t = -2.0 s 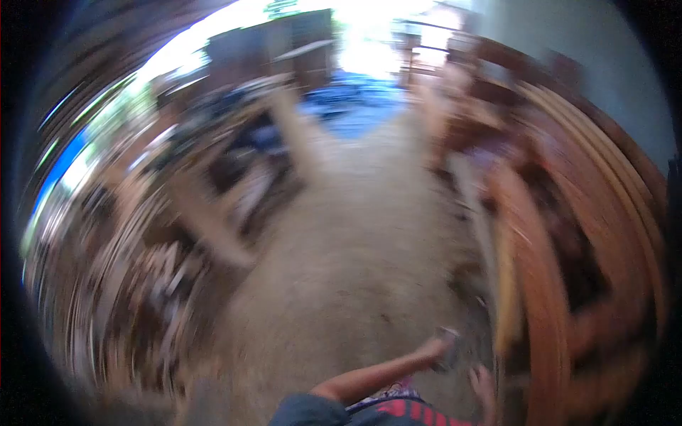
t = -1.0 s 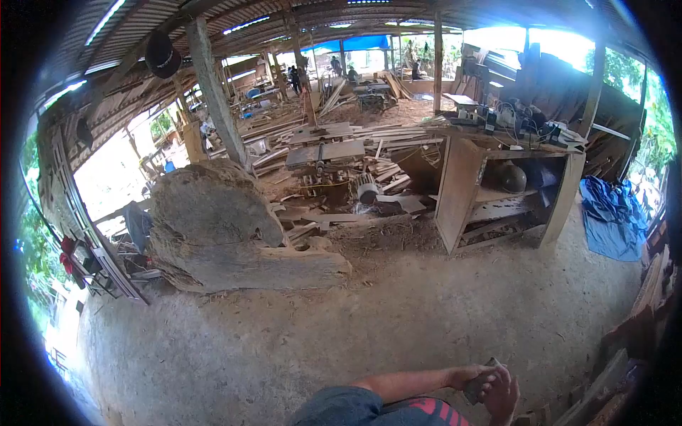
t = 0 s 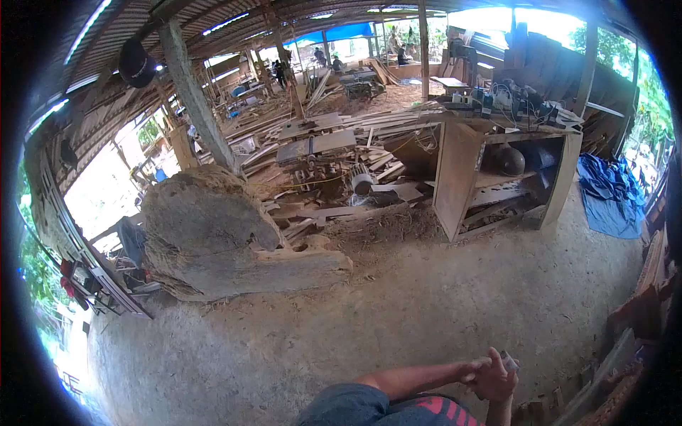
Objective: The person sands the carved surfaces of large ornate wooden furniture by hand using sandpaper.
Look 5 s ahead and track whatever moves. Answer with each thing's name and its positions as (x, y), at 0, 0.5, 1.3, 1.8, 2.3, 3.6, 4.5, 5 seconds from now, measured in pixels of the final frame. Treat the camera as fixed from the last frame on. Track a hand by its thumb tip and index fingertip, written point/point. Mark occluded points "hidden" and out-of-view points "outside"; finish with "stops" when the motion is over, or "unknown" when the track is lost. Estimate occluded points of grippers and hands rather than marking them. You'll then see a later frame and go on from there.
folded blue-grey sandpaper: (507, 364) (515, 369) (519, 377) (551, 386) (576, 370) hidden hidden hidden
left hand: (498, 362)/(509, 367) (494, 378)/(509, 371) (521, 377)/(528, 374) (548, 386)/(555, 387) (569, 363)/(575, 369) unknown
right hand: (518, 361)/(495, 346) (524, 370)/(509, 352) (543, 382)/(527, 366) (564, 401)/(554, 383) (590, 368)/(582, 349) unknown

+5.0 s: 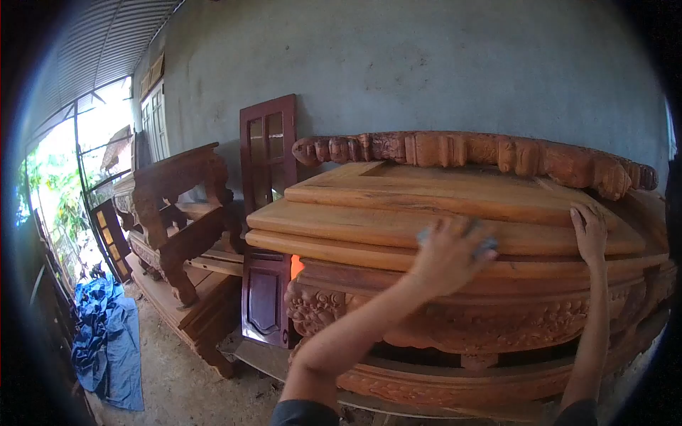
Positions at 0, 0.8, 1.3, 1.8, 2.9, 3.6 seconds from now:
folded blue-grey sandpaper: (460, 240) (530, 240) (569, 249) (512, 238) (629, 234) (643, 233)
left hand: (490, 251)/(481, 224) (553, 242)/(546, 222) (556, 274)/(570, 226) (461, 238)/(451, 224) (457, 238)/(447, 223) (452, 238)/(446, 222)
right hand: (575, 210)/(576, 203) (583, 252)/(583, 240) (561, 269)/(577, 232) (525, 248)/(524, 227) (636, 239)/(629, 229) (642, 246)/(643, 233)

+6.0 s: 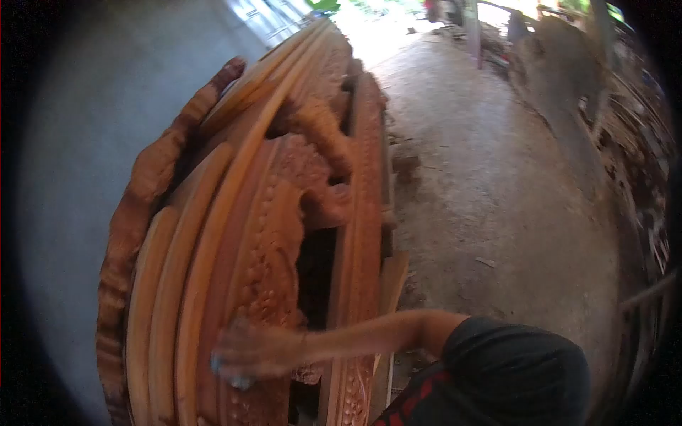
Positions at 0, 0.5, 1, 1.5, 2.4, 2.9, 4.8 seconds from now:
folded blue-grey sandpaper: (230, 368) (254, 188) (227, 288) (255, 183) (236, 335) outside hidden
left hand: (194, 421)/(159, 422) (203, 412)/(169, 417) (202, 407)/(175, 413) (196, 406)/(173, 413) (207, 411)/(180, 408) outside unknown
right hand: (250, 372)/(227, 367) (256, 205)/(255, 182) (247, 288)/(223, 288) (265, 194)/(254, 179) (240, 343)/(224, 324) outside unknown

